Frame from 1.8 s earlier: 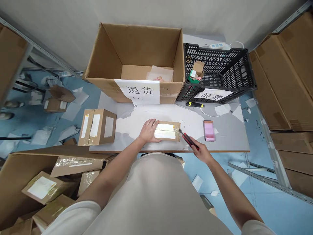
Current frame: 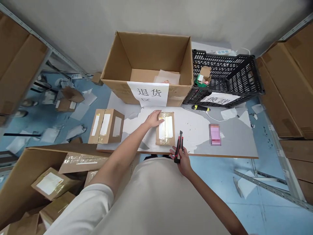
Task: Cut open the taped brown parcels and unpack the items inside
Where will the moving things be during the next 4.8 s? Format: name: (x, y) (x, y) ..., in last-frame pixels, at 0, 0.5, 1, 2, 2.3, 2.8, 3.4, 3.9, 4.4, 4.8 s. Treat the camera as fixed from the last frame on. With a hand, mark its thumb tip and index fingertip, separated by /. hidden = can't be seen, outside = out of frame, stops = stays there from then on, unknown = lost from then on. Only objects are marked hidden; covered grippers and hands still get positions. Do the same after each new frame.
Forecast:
red and black utility knife: (179, 147) (186, 125) (189, 136) (191, 144) (201, 136) (193, 133) (186, 136) stops
left hand: (163, 120)/(161, 110) (156, 133)/(148, 129) (165, 140)/(162, 121) (165, 139)/(162, 121) (165, 138)/(162, 121) (163, 143)/(164, 134) (159, 146)/(163, 137) (156, 143)/(157, 131) (152, 138)/(153, 125) (149, 135)/(155, 123)
right hand: (181, 147)/(180, 146) (187, 128)/(187, 126) (190, 141)/(190, 134) (194, 151)/(191, 143) (201, 144)/(202, 138) (192, 139)/(195, 132) (171, 130)/(167, 123) (174, 119)/(172, 113) (171, 142)/(169, 141) (172, 149)/(168, 142)

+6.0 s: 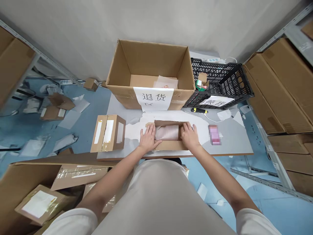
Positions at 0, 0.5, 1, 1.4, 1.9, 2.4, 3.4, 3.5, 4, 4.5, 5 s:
pink booklet: hidden hidden hidden (177, 122) (163, 123) (175, 115) (173, 131) (175, 133) (171, 127) stops
white foam wrapping sheet: (167, 133) (161, 133) (163, 131) (170, 124) (154, 113) (131, 126) (133, 124) stops
left hand: (161, 140)/(156, 126) (163, 146)/(154, 126) (164, 144)/(155, 125) (164, 137)/(153, 122) (149, 125)/(152, 121) (129, 125)/(123, 117) (159, 143)/(161, 140) (160, 143)/(164, 141) (151, 139)/(159, 136) (158, 141)/(160, 138) (152, 137)/(159, 138)
right hand: (181, 134)/(180, 130) (164, 137)/(172, 129) (168, 130)/(169, 126) (188, 124)/(189, 122) (176, 130)/(169, 126) (180, 125)/(180, 122) (189, 117)/(182, 116) (190, 117)/(182, 115) (182, 116)/(181, 116) (187, 115)/(180, 113) (177, 117)/(174, 115)

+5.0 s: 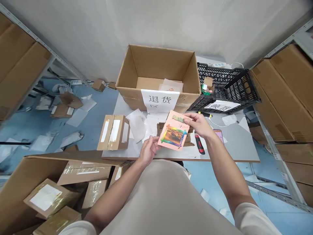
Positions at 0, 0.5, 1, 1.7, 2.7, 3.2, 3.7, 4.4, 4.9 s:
small taped brown parcel: (171, 134) (171, 134) (171, 134) (171, 134) (174, 136) (174, 131) (230, 174) (234, 208) (227, 205)
pink booklet: (175, 131) (173, 130) (175, 83) (169, 88) stops
white foam wrapping sheet: (139, 125) (139, 125) (139, 125) (139, 125) (140, 122) (146, 129) (175, 149) (227, 187) (217, 187)
left hand: (158, 138)/(165, 139) (159, 137)/(160, 136) (153, 133)/(154, 133) (172, 139)/(170, 135) (146, 133)/(144, 130) (159, 133)/(160, 132) unknown
right hand: (183, 120)/(180, 117) (183, 117)/(178, 113) (181, 82)/(182, 81) (180, 138)/(175, 139) (185, 144)/(189, 133) (187, 137)/(186, 133) (230, 202)/(239, 202) outside outside

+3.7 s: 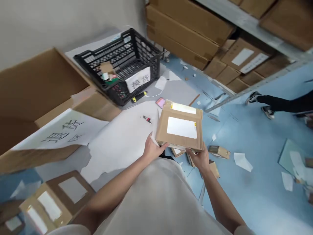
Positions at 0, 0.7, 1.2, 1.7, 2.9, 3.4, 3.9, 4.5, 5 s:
small taped brown parcel: (180, 127) (204, 143) (202, 143) (176, 130) stops
small taped brown parcel: (56, 202) (56, 202) (56, 202) (56, 202) (60, 204) (106, 156) (124, 142) (127, 143) (129, 143)
white foam wrapping sheet: (128, 155) (184, 139) (182, 143) (187, 143) hidden hidden hidden hidden hidden
right hand: (188, 149)/(195, 141) (215, 152)/(214, 155) (212, 154)/(211, 158) (225, 165)/(228, 163) (41, 191)/(40, 188) (116, 150)/(120, 145) (136, 141)/(138, 134) (136, 135)/(137, 134) (141, 134)/(140, 133)

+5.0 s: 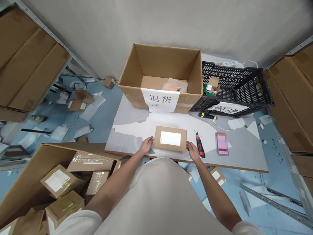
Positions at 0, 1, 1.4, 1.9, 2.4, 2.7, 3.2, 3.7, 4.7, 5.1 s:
red and black utility knife: (200, 145) (200, 145) (200, 145) (200, 145) (200, 145) (200, 145) (200, 145) (200, 138) (176, 134) (197, 139)
left hand: (152, 141)/(154, 137) (158, 137)/(157, 141) (154, 142)/(156, 139) (157, 137)/(157, 139) (154, 142)/(154, 138) (158, 146)/(158, 143) (157, 133)/(156, 136) (159, 139)/(155, 134) (161, 144)/(167, 139) (160, 143)/(167, 139)
right hand: (188, 145)/(185, 142) (187, 140)/(186, 143) (190, 145)/(187, 143) (187, 142)/(185, 143) (187, 145)/(185, 142) (184, 149)/(184, 143) (191, 138)/(188, 139) (201, 143)/(203, 138) (181, 137)/(171, 133) (209, 142)/(195, 137)

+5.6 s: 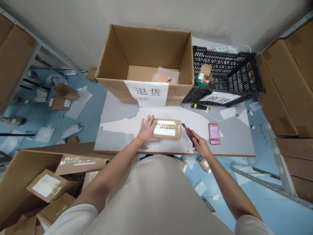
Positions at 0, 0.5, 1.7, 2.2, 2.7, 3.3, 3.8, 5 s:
small taped brown parcel: (167, 129) (167, 129) (167, 130) (165, 126) (162, 130) (161, 130) (158, 128) (163, 127)
red and black utility knife: (190, 135) (188, 135) (189, 148) (181, 140) (172, 126) (177, 144) (181, 120) (185, 131)
left hand: (160, 140)/(158, 121) (160, 140)/(158, 121) (161, 141)/(158, 122) (163, 139)/(154, 121) (156, 148)/(154, 138) (156, 121)/(155, 114) (147, 135)/(141, 129) (157, 138)/(155, 118)
right hand: (193, 138)/(192, 131) (191, 138)/(191, 132) (192, 151)/(190, 143) (181, 140)/(182, 137) (173, 128)/(174, 123) (179, 145)/(178, 143) (182, 120)/(182, 119) (186, 136)/(184, 128)

